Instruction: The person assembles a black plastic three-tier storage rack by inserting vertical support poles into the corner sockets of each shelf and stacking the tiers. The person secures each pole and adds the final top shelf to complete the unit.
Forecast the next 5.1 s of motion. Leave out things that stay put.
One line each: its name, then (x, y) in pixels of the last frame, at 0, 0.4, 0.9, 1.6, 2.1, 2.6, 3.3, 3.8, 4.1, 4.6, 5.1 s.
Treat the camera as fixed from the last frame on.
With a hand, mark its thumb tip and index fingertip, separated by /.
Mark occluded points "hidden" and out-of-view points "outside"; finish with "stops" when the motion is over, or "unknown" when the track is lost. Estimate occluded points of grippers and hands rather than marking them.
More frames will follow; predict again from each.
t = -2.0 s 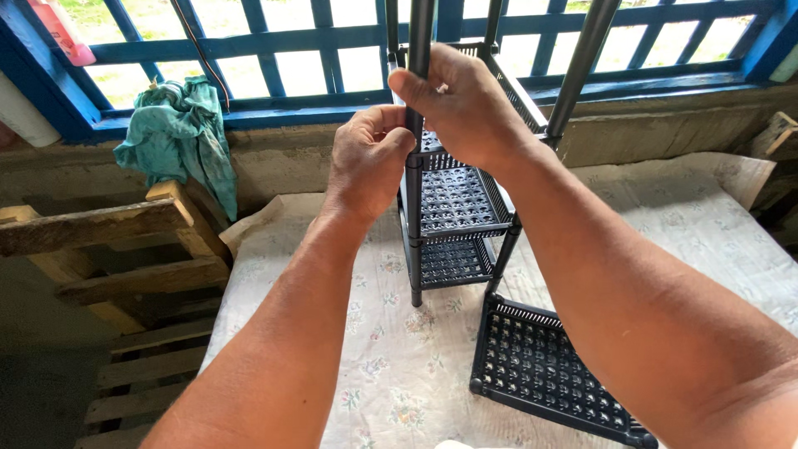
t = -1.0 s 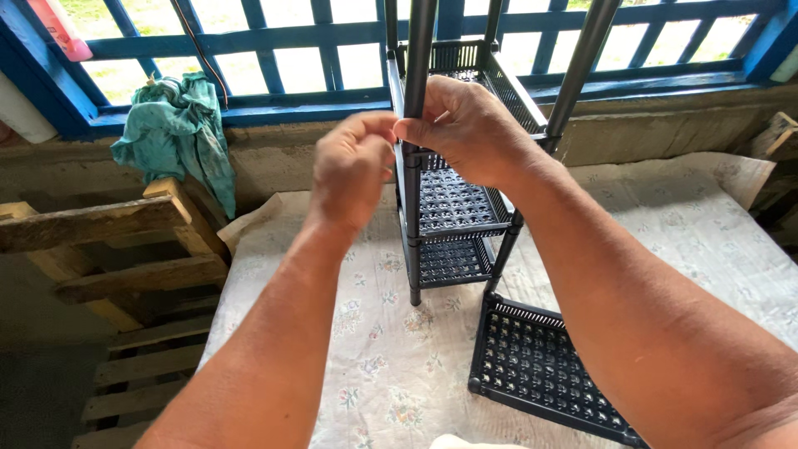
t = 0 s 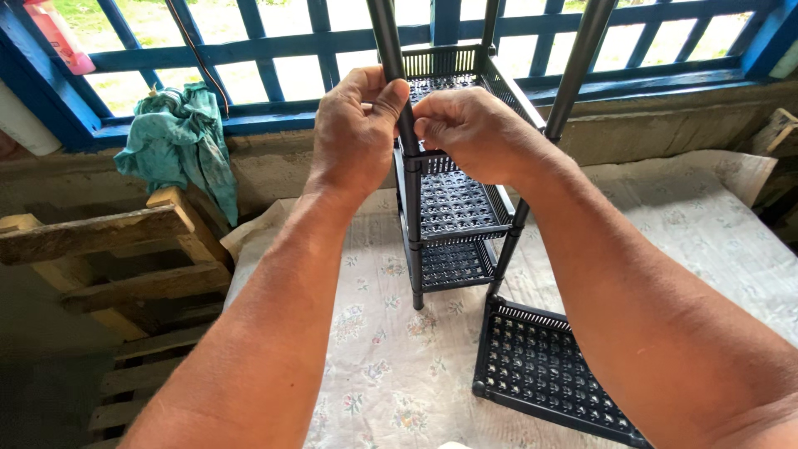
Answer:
black plastic tiered rack: (459, 183) (461, 183) (455, 195) (454, 197) (452, 198) (454, 206) (458, 193) (455, 189) (457, 189) (455, 193) (461, 176)
black support pole: (391, 62) (411, 63) (404, 66) (404, 68) (403, 71) (407, 75) (404, 77) (405, 74) (402, 72) (406, 75) (404, 80)
left hand: (405, 82)/(402, 78) (412, 98)/(416, 85) (433, 98)/(408, 107) (430, 110)/(398, 116) (419, 112)/(412, 119) (436, 109)/(399, 124) (420, 115)/(415, 126) (430, 105)/(402, 122) (423, 106)/(411, 122) (430, 127)/(410, 132) (423, 149)/(409, 140)
right hand: (415, 125)/(414, 136) (405, 137)/(423, 149) (398, 145)/(402, 144) (401, 144)/(406, 142) (403, 149)/(410, 150) (406, 151)/(410, 140) (417, 157)/(415, 153) (421, 142)/(422, 145) (416, 134)/(416, 135) (431, 138)/(423, 139) (551, 124)/(543, 132)

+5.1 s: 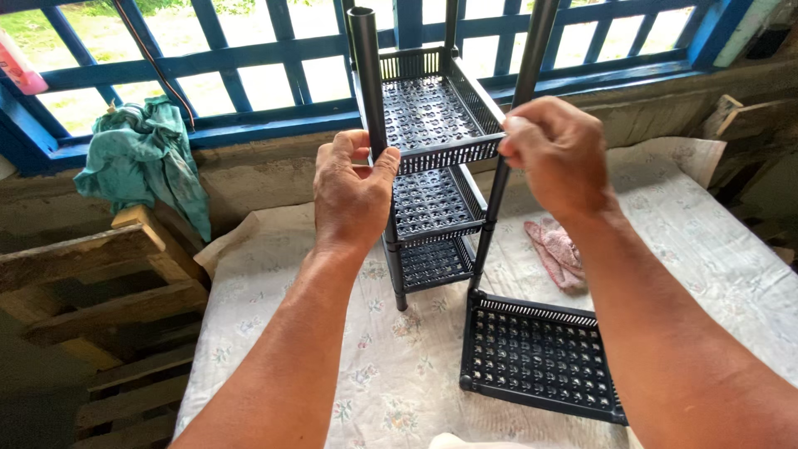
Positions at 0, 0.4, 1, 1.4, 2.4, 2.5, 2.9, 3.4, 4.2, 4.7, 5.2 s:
black support pole: (370, 85) (365, 87) (347, 88) (348, 84) (354, 86) (355, 85) (351, 85) (346, 82) (349, 85) stops
left hand: (394, 152)/(380, 144) (392, 152)/(381, 145) (373, 150)/(367, 148) (377, 148)/(365, 150) (387, 158)/(364, 140) (359, 154)/(347, 129) (367, 111)/(358, 120) (368, 104)/(358, 129) (377, 134)/(368, 140) (380, 147)/(374, 153) (370, 121)/(364, 133)
right hand: (516, 121)/(509, 129) (505, 124)/(498, 115) (494, 135)/(488, 131) (496, 127)/(491, 129) (489, 142)/(494, 124) (494, 143)/(496, 128) (530, 95)/(503, 111) (509, 103)/(494, 122) (496, 119)/(494, 117) (494, 124)/(495, 128) (491, 131)/(493, 133)

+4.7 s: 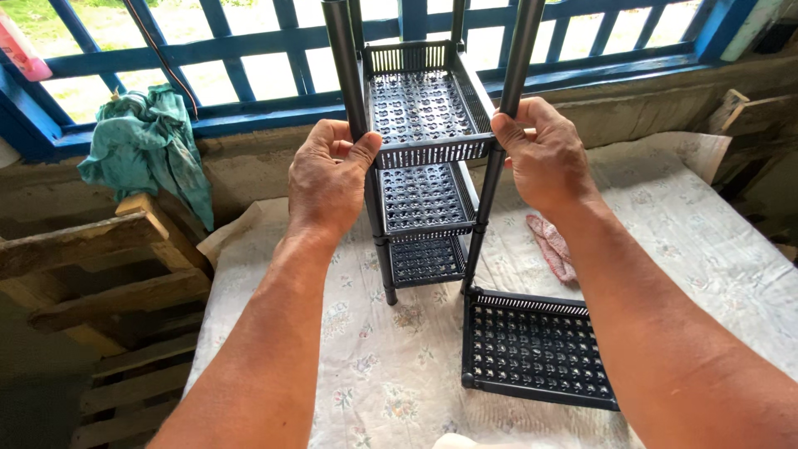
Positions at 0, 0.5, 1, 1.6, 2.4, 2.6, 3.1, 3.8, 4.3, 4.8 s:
black plastic tiered rack: (426, 168) (425, 171) (426, 172) (426, 168) (428, 168) (427, 167) (424, 169) (424, 178) (401, 178) (411, 165)
black support pole: (349, 75) (347, 76) (349, 79) (346, 78) (345, 77) (344, 76) (341, 78) (364, 78) (404, 79) (502, 65)
left hand: (377, 139)/(370, 145) (365, 112)/(360, 125) (374, 118)/(363, 124) (371, 130)/(363, 130) (378, 141)/(369, 145) (377, 141)/(368, 142) (375, 141)/(366, 143) (397, 158)/(385, 142) (431, 168)/(413, 150) (296, 147)/(264, 136)
right hand: (492, 116)/(494, 120) (489, 123)/(492, 125) (492, 124)/(493, 126) (488, 124)/(490, 122) (501, 97)/(500, 123) (501, 99)/(499, 126) (486, 122)/(491, 125) (462, 136)/(441, 168) (450, 127)/(452, 135) (507, 106)/(496, 110)

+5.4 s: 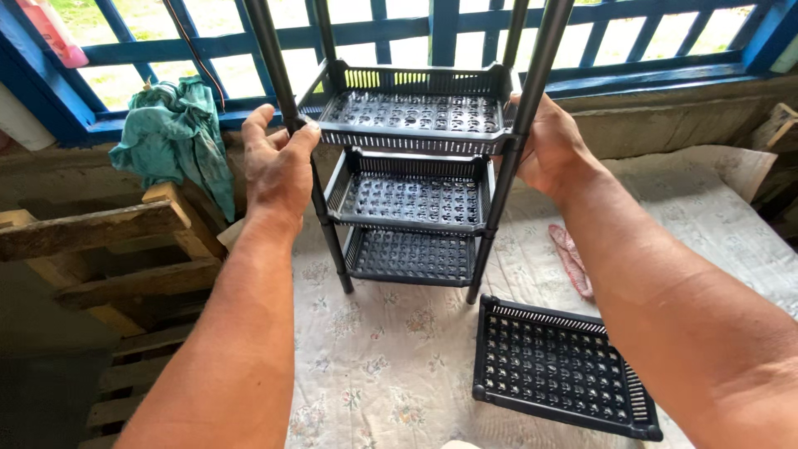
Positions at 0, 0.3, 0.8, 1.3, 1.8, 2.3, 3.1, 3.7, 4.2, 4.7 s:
black plastic tiered rack: (411, 165) (414, 163) (420, 163) (418, 165) (417, 163) (418, 162) (422, 161) (442, 163) (437, 170) (433, 170)
black support pole: (540, 60) (540, 58) (564, 55) (544, 53) (547, 54) (549, 55) (555, 45) (584, 44) (582, 48) (583, 56)
left hand: (311, 131)/(265, 106) (322, 126)/(298, 104) (341, 124)/(321, 116) (316, 123)/(302, 117) (317, 118)/(301, 125) (319, 116)/(307, 112) (340, 127)/(314, 119) (365, 128)/(340, 113) (357, 100)/(348, 106) (358, 104)/(348, 104)
right hand: (519, 87)/(506, 103) (532, 75)/(503, 90) (566, 84)/(535, 103) (530, 107)/(528, 102) (517, 103)/(521, 109) (518, 107)/(518, 108) (536, 93)/(529, 115) (569, 104)/(574, 111) (408, 138)/(407, 113) (403, 153)/(403, 133)

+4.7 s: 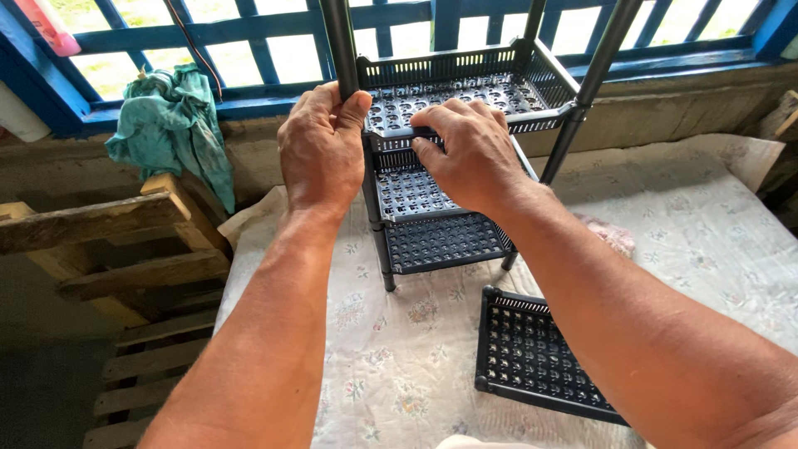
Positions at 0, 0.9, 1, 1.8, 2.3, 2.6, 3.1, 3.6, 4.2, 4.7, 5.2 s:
black support pole: (610, 44) (607, 31) (611, 33) (614, 22) outside outside (511, 2) (512, 20) (506, 25) (510, 20) (510, 13)
left hand: (371, 92)/(359, 92) (381, 135)/(361, 110) (378, 134)/(361, 113) (361, 107)/(363, 121) (336, 105)/(310, 99) (348, 98)/(343, 96) (381, 124)/(371, 125) (382, 109)/(361, 128) (383, 115)/(365, 140) (387, 123)/(378, 130) (386, 129)/(384, 122)
right hand: (416, 144)/(415, 123) (415, 137)/(413, 120) (420, 121)/(415, 110) (429, 115)/(431, 130) (482, 109)/(476, 122) (491, 113)/(478, 118) (520, 105)/(507, 106) (514, 115)/(514, 128) (513, 120)/(515, 138) (515, 119)/(516, 138) (507, 132)/(508, 143)

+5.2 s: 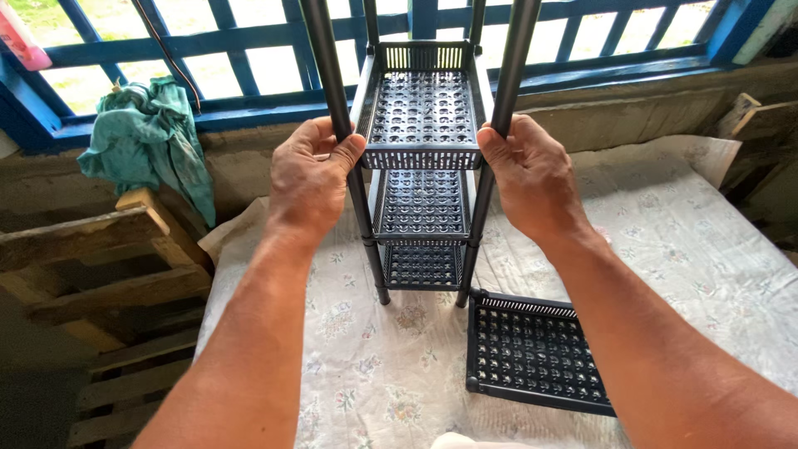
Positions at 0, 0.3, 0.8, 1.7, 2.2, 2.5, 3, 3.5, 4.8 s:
black support pole: (478, 20) (443, 14) (438, 17) (438, 7) (442, 20) (442, 29) (446, 39) (445, 29) (442, 36)
left hand: (363, 136)/(361, 129) (376, 141)/(367, 129) (361, 123)/(349, 126) (369, 139)/(348, 129) (360, 198)/(337, 196) (362, 149)/(346, 145) (362, 142)/(353, 149) (366, 142)/(354, 148) (386, 235)/(372, 227)
right hand: (481, 134)/(483, 145) (497, 111)/(488, 115) (489, 102)/(487, 105) (475, 139)/(483, 102) (505, 185)/(502, 171) (487, 113)/(488, 96) (478, 112)/(476, 108) (478, 109)/(480, 110) (471, 216)/(472, 211)

